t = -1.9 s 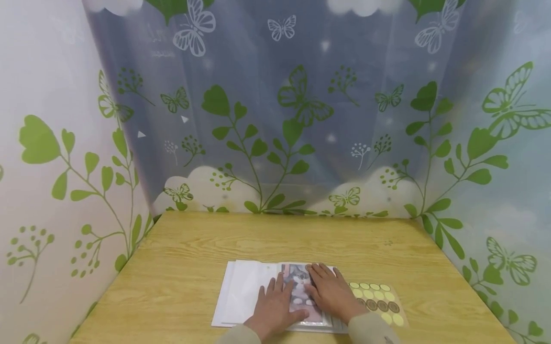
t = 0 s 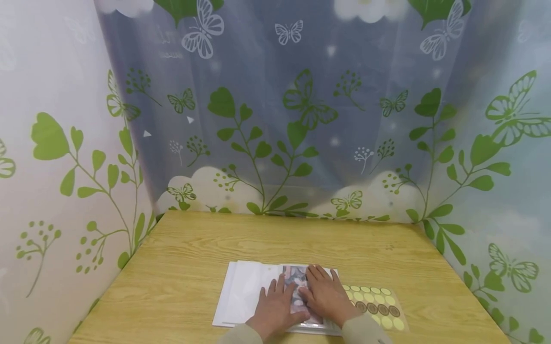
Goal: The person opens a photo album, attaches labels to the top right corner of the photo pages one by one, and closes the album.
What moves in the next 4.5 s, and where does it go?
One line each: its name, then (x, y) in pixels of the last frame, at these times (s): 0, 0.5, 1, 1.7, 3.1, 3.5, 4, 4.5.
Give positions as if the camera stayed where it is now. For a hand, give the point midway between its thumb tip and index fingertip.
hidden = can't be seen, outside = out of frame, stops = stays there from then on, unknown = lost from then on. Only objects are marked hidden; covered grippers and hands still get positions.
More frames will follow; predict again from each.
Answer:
right hand: (302, 273) (306, 273) (304, 269) (308, 273) (322, 285) unknown

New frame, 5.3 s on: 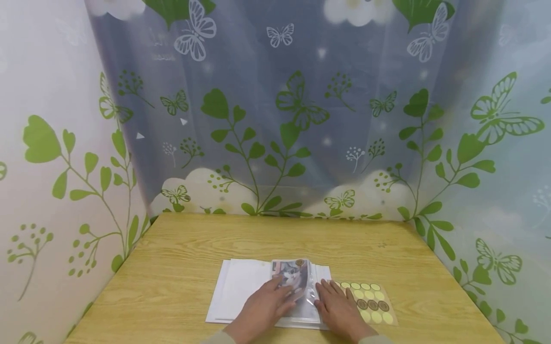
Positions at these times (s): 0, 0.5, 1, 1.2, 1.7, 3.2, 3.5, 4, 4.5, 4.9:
left hand: (293, 289) (277, 287) (270, 275) (262, 275) (236, 282) (220, 299) (217, 294) (228, 285) (253, 277) (275, 273)

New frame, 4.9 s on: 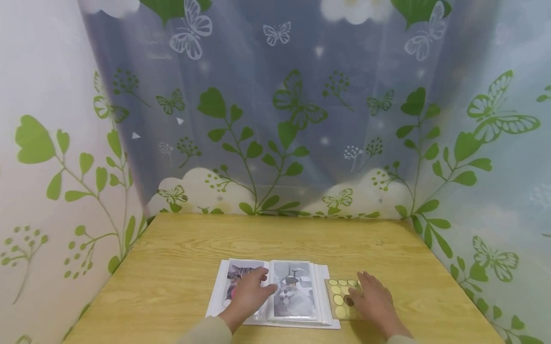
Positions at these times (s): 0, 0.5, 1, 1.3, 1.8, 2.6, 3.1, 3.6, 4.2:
yellow sticker sheet: (349, 297) (349, 297) (349, 297) (349, 297) (351, 294) (346, 275) (339, 271) (333, 267) (329, 270)
round brown sticker: (348, 299) (348, 299) (348, 299) (348, 299) (348, 300) (338, 279) (329, 272) (325, 270) (321, 272)
left hand: (274, 272) (308, 275) (323, 281) (327, 289) (325, 294) (322, 269) (313, 263) (314, 266) (314, 269)
right hand: (351, 275) (371, 280) (378, 284) (377, 286) (376, 293) (370, 271) (364, 270) (358, 269) (338, 267)

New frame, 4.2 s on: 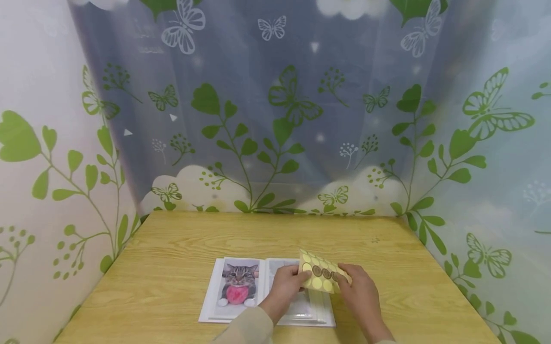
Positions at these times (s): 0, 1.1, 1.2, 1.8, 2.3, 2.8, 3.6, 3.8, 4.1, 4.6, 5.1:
yellow sticker sheet: (323, 272) (310, 275) (311, 276) (310, 277) (311, 277) (309, 275) (312, 276) (312, 276) (317, 277) (326, 281) (331, 281)
round brown sticker: (317, 270) (314, 275) (314, 276) hidden hidden hidden (317, 276) (321, 276) (332, 272) (342, 268) (341, 268)
right hand: (333, 265) (310, 272) (311, 273) (308, 274) (311, 273) (310, 274) (316, 271) (319, 269) (331, 265) (339, 261) (338, 261)

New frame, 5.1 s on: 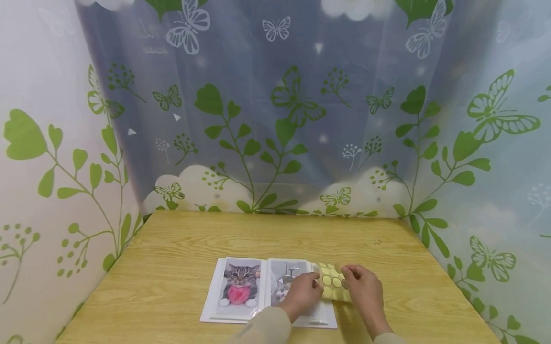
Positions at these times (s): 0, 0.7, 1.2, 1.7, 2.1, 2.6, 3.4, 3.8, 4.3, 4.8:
yellow sticker sheet: (333, 282) (349, 287) stops
round brown sticker: (343, 269) (327, 273) (314, 271) (304, 270) (292, 266) (280, 261) (264, 257) (260, 258) (257, 262) (255, 264)
left hand: (317, 276) (300, 270) (272, 271) (250, 278) (246, 284) (243, 288) stops
right hand: (340, 263) (329, 267) (316, 265) (305, 264) (293, 261) (281, 256) (266, 252) (262, 253) (258, 257) (255, 262)

